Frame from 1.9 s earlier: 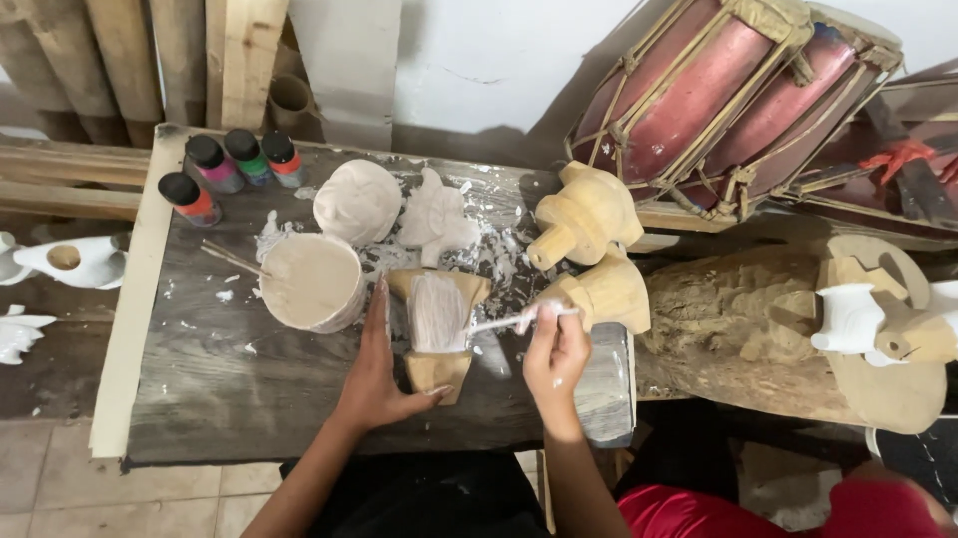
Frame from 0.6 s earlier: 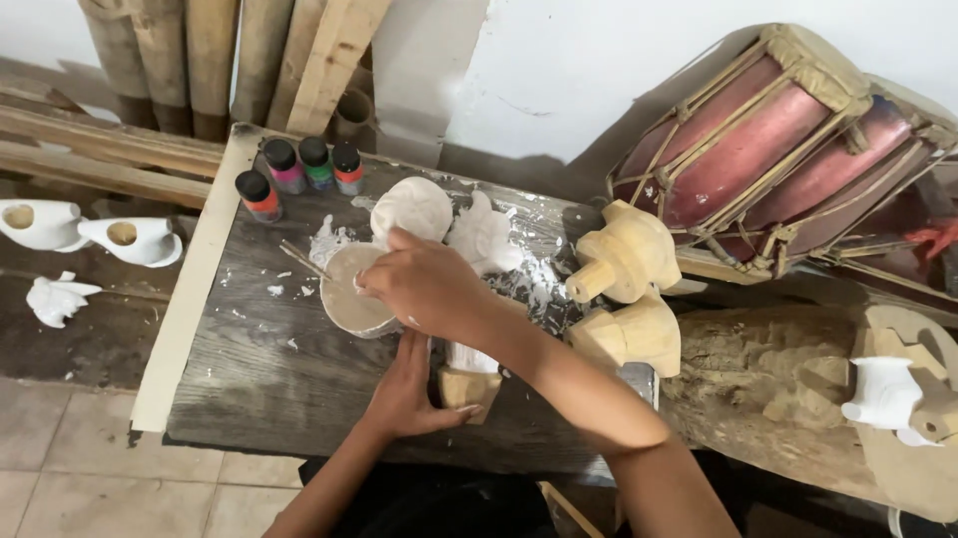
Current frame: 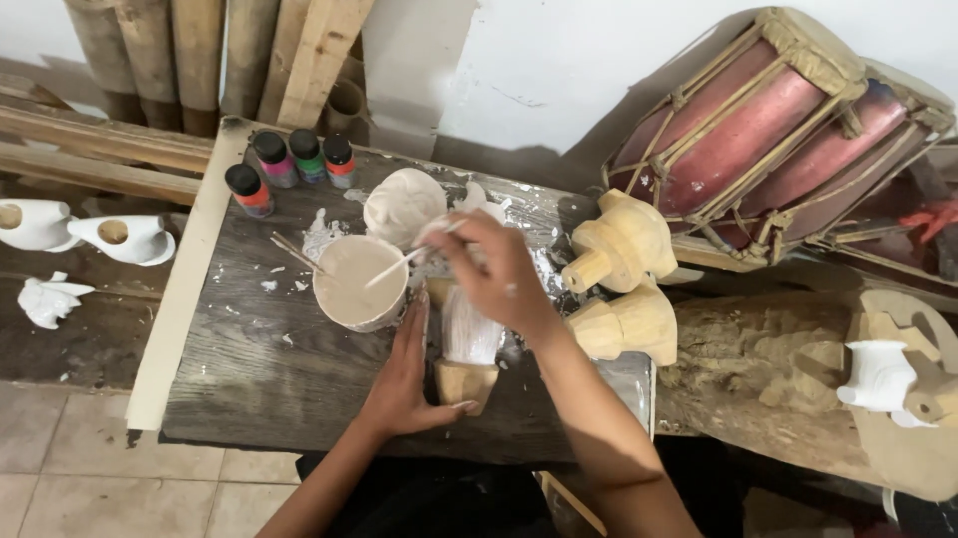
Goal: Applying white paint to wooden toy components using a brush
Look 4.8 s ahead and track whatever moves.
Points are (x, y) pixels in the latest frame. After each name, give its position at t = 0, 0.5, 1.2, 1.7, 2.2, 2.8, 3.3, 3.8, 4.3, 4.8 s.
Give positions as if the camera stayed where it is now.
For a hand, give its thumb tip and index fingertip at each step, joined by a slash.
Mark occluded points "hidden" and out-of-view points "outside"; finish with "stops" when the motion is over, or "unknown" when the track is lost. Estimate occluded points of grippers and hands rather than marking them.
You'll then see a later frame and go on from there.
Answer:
white paint-covered paintbrush: (410, 256) (557, 313) (557, 337) (560, 296) (558, 291) (558, 304) (552, 293) (545, 294) (548, 280) (557, 324)
left hand: (472, 406)/(425, 304) (468, 426)/(423, 320) (465, 415)/(439, 335) (466, 410)/(435, 329) (464, 410)/(432, 327) stops
right hand: (426, 244)/(417, 252) (599, 299)/(580, 299) (594, 325)/(573, 333) (598, 290)/(580, 288) (595, 286)/(577, 284) (595, 296)/(575, 297) (587, 287)/(569, 285) (578, 289)/(558, 289) (587, 273)/(562, 285) (592, 311)/(568, 325)

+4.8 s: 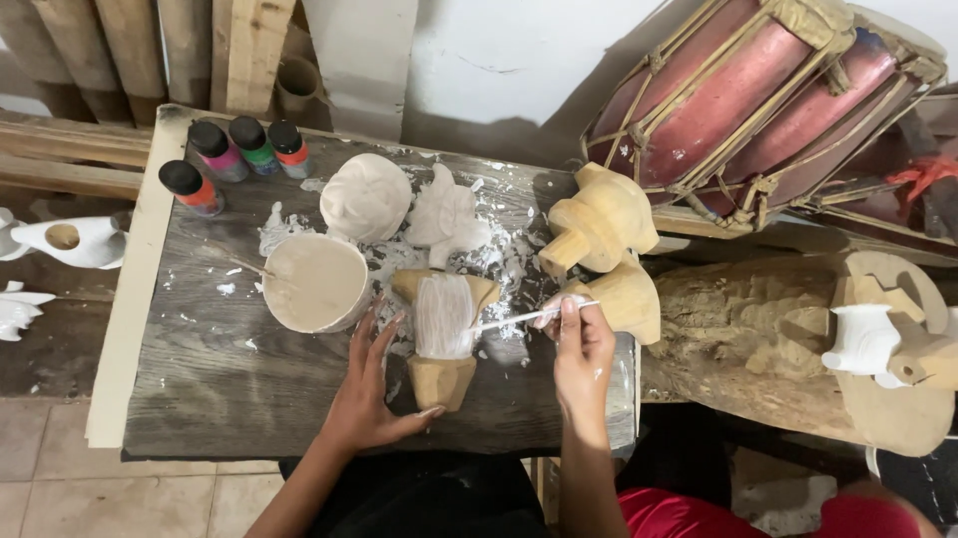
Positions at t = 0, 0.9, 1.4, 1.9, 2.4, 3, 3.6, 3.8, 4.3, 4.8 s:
white paint-covered paintbrush: (531, 315) (537, 301) (534, 305) (532, 345) (536, 343) (541, 333) (539, 321) (542, 322) (542, 313) (539, 340)
right hand: (568, 300)/(543, 315) (574, 291)/(553, 300) (565, 304)/(546, 304) (566, 342)/(545, 344) (573, 337)/(549, 342) (575, 322)/(552, 330) (575, 309)/(552, 317) (575, 315)/(552, 323) (574, 303)/(552, 309) (574, 330)/(549, 338)

